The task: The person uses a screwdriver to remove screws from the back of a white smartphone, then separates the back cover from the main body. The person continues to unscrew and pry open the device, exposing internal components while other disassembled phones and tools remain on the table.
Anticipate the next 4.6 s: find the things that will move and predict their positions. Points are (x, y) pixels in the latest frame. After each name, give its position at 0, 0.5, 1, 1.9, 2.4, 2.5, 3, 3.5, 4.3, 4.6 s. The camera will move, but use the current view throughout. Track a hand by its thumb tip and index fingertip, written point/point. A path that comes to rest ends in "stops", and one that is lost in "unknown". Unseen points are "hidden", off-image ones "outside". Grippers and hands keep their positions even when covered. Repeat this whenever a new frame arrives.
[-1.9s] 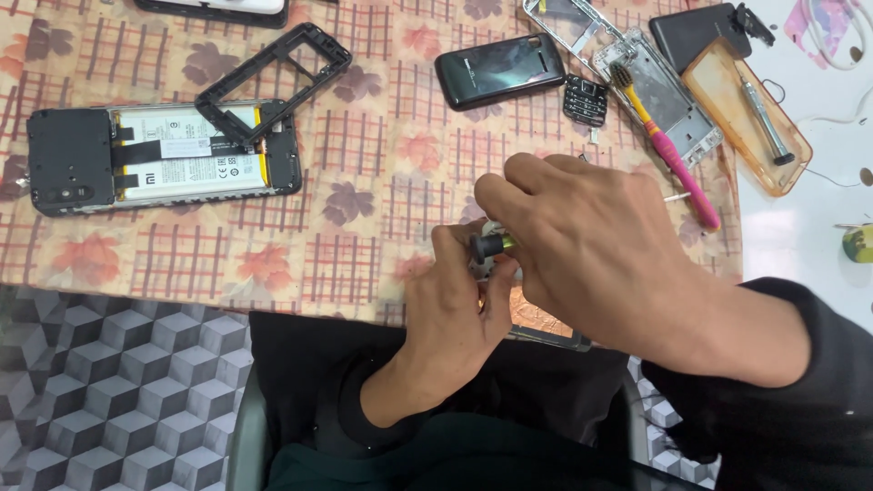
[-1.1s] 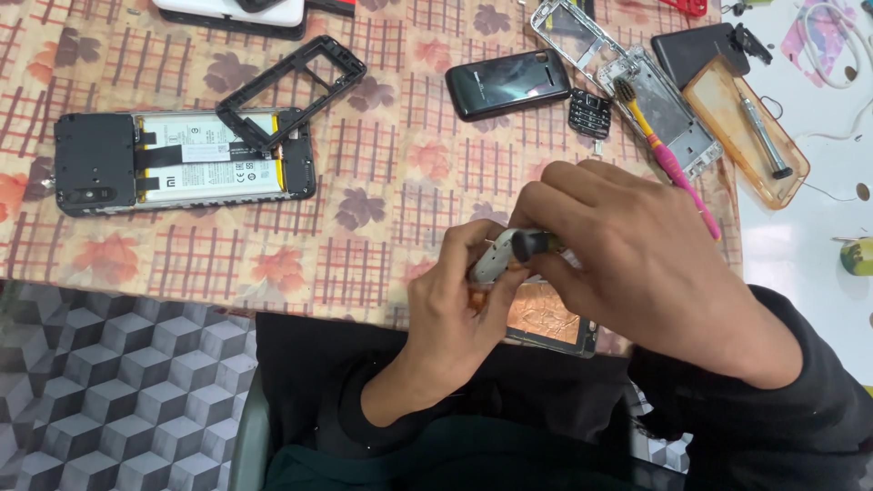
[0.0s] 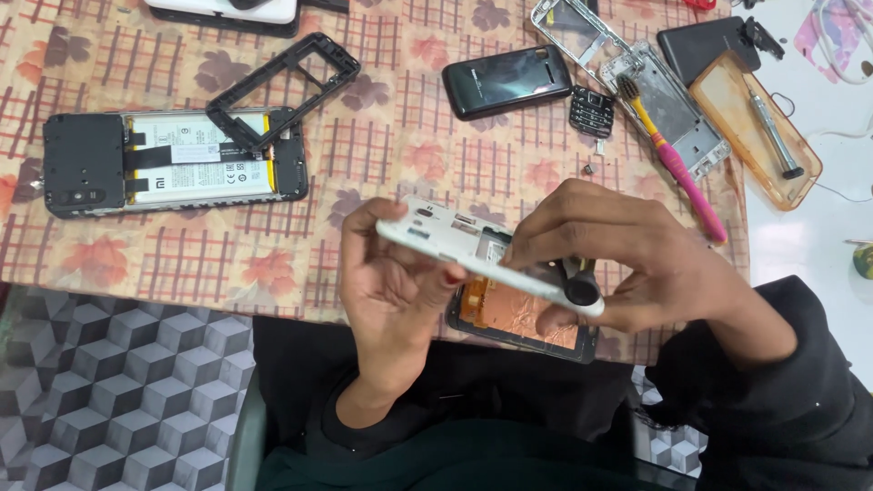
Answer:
white smartphone body: (488, 259) (483, 239) (485, 236) (478, 235) (476, 236) (476, 235) (469, 234) (470, 258) (466, 246) (467, 246)
black and green screwdriver: (577, 280) (593, 266) (602, 256) (592, 260) (598, 272) (599, 272) (608, 286) (610, 273) (586, 285) (547, 294)
left hand: (453, 272)/(404, 213) (492, 269)/(390, 170) (488, 263)/(407, 174) (519, 276)/(425, 180) (516, 283)/(426, 175) (511, 284)/(423, 177) (493, 285)/(364, 183) (506, 304)/(395, 198) (502, 287)/(393, 205) (505, 287)/(401, 210)
right hand: (551, 339)/(523, 266) (536, 316)/(519, 257) (539, 305)/(521, 254) (546, 312)/(541, 279) (560, 303)/(536, 277) (558, 304)/(533, 280) (558, 309)/(533, 285) (576, 298)/(546, 288) (524, 283)/(510, 261) (522, 293)/(484, 255)

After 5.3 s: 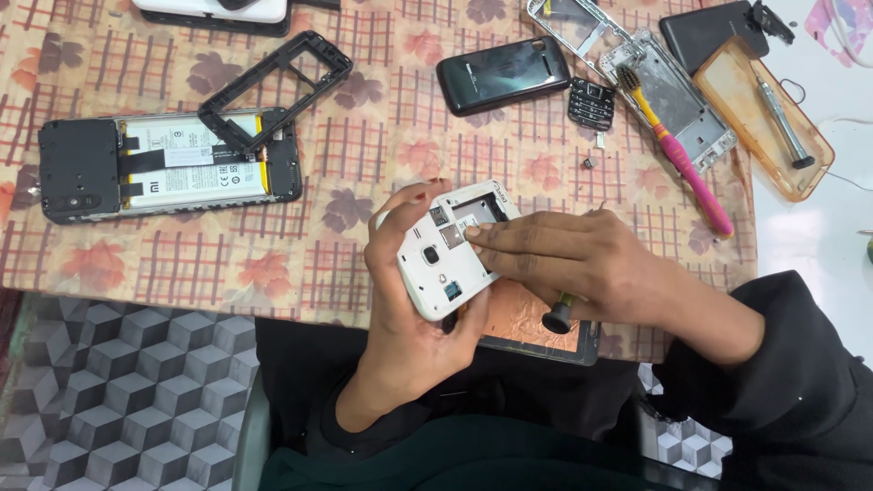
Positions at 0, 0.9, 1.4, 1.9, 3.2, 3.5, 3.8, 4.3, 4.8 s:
white smartphone body: (461, 245) (463, 243) (459, 247) (460, 247) (473, 237) (486, 244) (469, 246) (494, 256) (511, 261)
black and green screwdriver: (565, 303) (564, 304) (544, 310) (536, 315) (561, 304) (572, 314) (568, 309) (588, 330) (598, 356)
left hand: (492, 282)/(420, 206) (502, 272)/(416, 201) (480, 280)/(411, 209) (476, 280)/(415, 216) (479, 289)/(406, 213) (472, 293)/(418, 219) (461, 274)/(446, 240) (502, 292)/(502, 258) (526, 324)/(540, 280)
right hand: (524, 291)/(489, 262) (539, 280)/(496, 246) (503, 269)/(489, 259) (499, 267)/(482, 260) (509, 257)/(490, 238) (515, 270)/(503, 241) (512, 274)/(505, 257) (514, 298)/(532, 272) (536, 320)/(552, 317)

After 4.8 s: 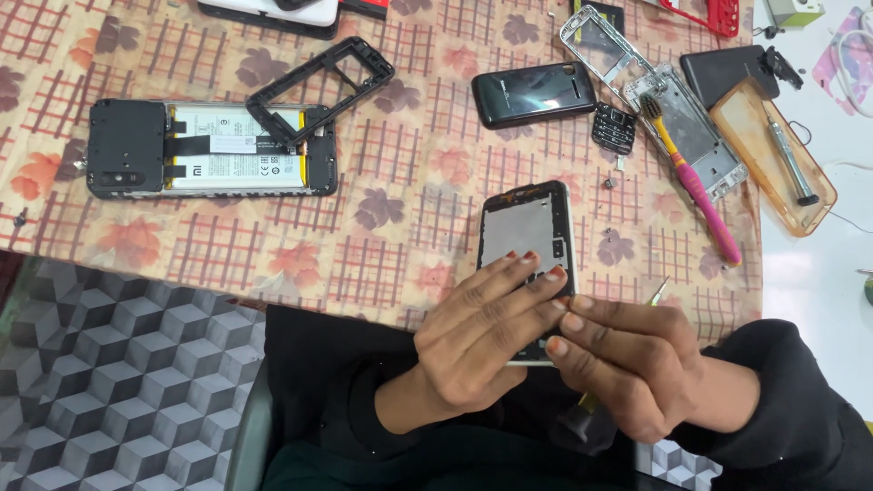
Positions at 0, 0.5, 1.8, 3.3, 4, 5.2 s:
white smartphone body: (527, 273) (519, 267) (479, 225) (546, 212) (512, 185) (496, 194)
black and green screwdriver: (607, 371) (596, 373) (634, 297) (645, 275) (591, 317) (590, 326)
left hand: (537, 335)/(555, 292) (523, 313)/(542, 279) (463, 268)/(362, 183) (493, 276)/(492, 224) (499, 285)/(488, 239) (518, 302)/(464, 219)
right hand: (547, 332)/(564, 330) (545, 323)/(561, 316) (595, 313)/(573, 289) (566, 311)/(563, 205) (537, 271)/(535, 237) (546, 287)/(542, 232)

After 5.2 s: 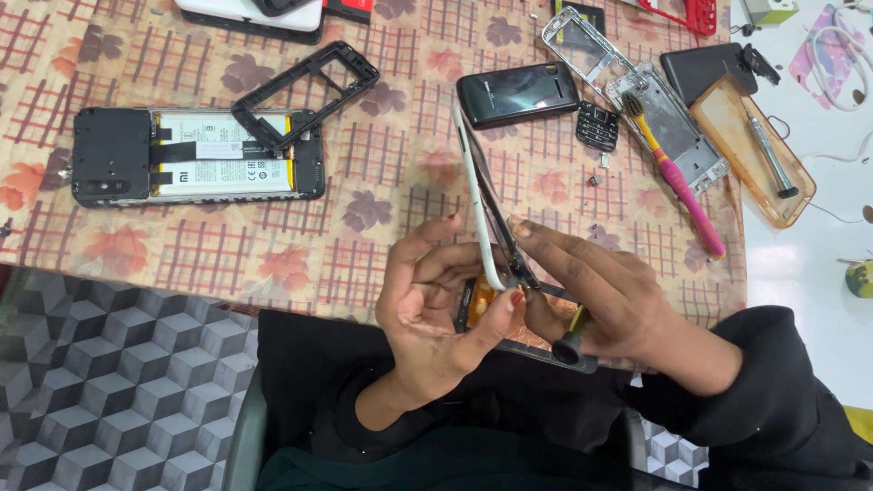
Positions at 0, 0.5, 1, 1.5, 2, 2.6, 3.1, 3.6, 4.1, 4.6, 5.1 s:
white smartphone body: (484, 194) (484, 204) (479, 204) (451, 240) (458, 241) (487, 238) (502, 241) (470, 241) (460, 252) (467, 249) (474, 254)
black and green screwdriver: (580, 322) (555, 324) (553, 320) (584, 298) (607, 282) (626, 276) (637, 266) (578, 308) (560, 336) (571, 324) (576, 312)
left hand: (508, 299)/(453, 219) (513, 302)/(468, 233) (522, 303)/(499, 254) (420, 241)/(371, 156) (408, 250)/(385, 180) (436, 256)/(423, 184) (446, 265)/(433, 190) (475, 272)/(390, 160) (481, 278)/(394, 162) (486, 280)/(393, 157) (490, 279)/(409, 174)
right hand: (537, 284)/(531, 230) (517, 293)/(523, 230) (525, 289)/(530, 233) (527, 284)/(502, 271) (542, 280)/(505, 280) (563, 266)/(541, 263) (575, 268)/(553, 264) (542, 291)/(526, 254) (521, 325)/(505, 259) (530, 299)/(516, 249) (538, 285)/(519, 243)

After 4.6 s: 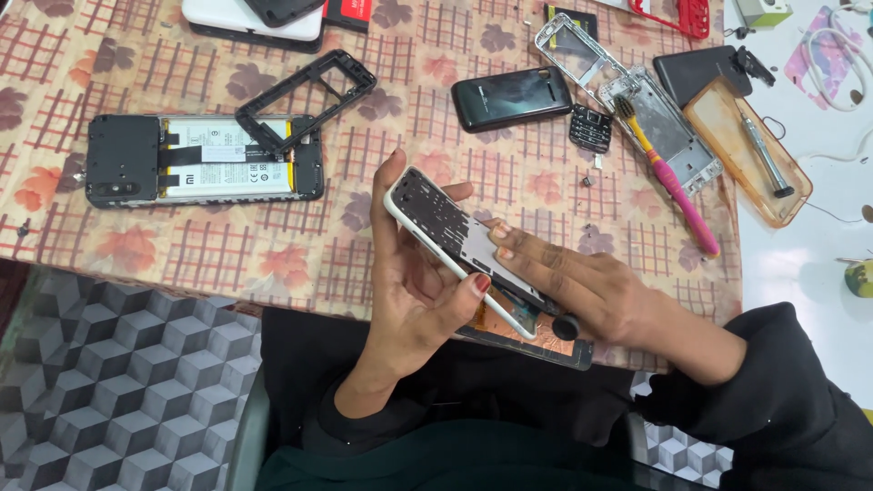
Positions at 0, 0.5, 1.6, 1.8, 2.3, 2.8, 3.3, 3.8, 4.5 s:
white smartphone body: (464, 250) (472, 255) (471, 251) (471, 251) (466, 251) (468, 250) (549, 262) (518, 249) (534, 276)
black and green screwdriver: (567, 323) (573, 311) (556, 322) (553, 325) (568, 318) (574, 318) (633, 264) (656, 170) (619, 305)
left hand: (481, 279)/(391, 160) (485, 278)/(407, 176) (489, 283)/(396, 173) (488, 284)/(395, 174) (485, 280)/(375, 168) (484, 287)/(381, 165) (481, 264)/(476, 238) (497, 296)/(477, 199) (501, 349)/(474, 230)
right hand: (527, 299)/(513, 249) (536, 285)/(516, 243) (534, 272)/(519, 244) (536, 269)/(517, 248) (534, 289)/(510, 252) (547, 284)/(516, 252) (665, 284)/(592, 260) (643, 191)/(613, 167) (717, 312)/(639, 334)

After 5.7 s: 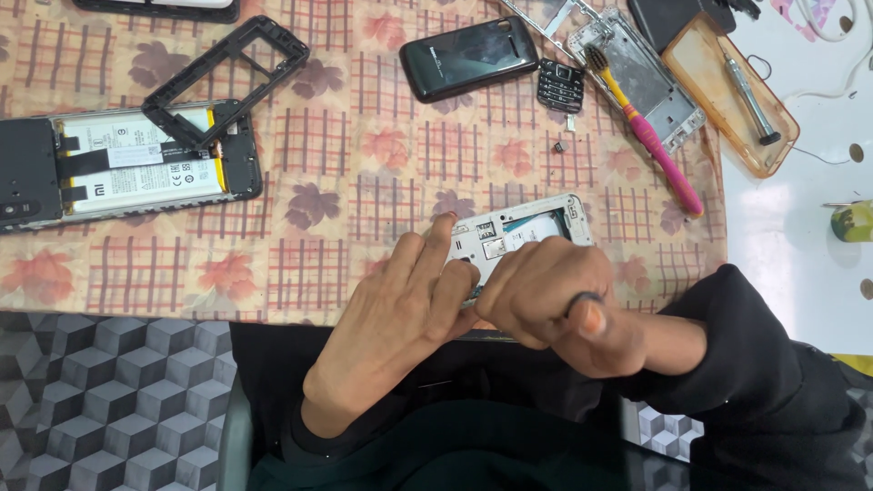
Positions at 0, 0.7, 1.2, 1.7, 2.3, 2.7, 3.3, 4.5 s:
white smartphone body: (516, 243) (516, 245) (514, 241) (508, 241) (509, 225) (500, 240) (522, 237) (511, 234)
black and green screwdriver: (552, 303) (576, 290) (534, 289) (552, 270) (656, 282) (572, 248) (564, 327) (576, 310)
left hand: (476, 306)/(454, 274) (487, 307)/(449, 257) (476, 311)/(457, 266) (482, 303)/(456, 260) (483, 269)/(461, 242) (468, 283)/(456, 235) (478, 261)/(460, 222) (465, 265)/(454, 225)
right hand: (602, 311)/(590, 327) (626, 291)/(614, 315) (552, 285)/(573, 306) (607, 240)/(591, 279) outside/(742, 314) (647, 240)/(610, 279) (559, 370)/(572, 340) (592, 327)/(591, 304)

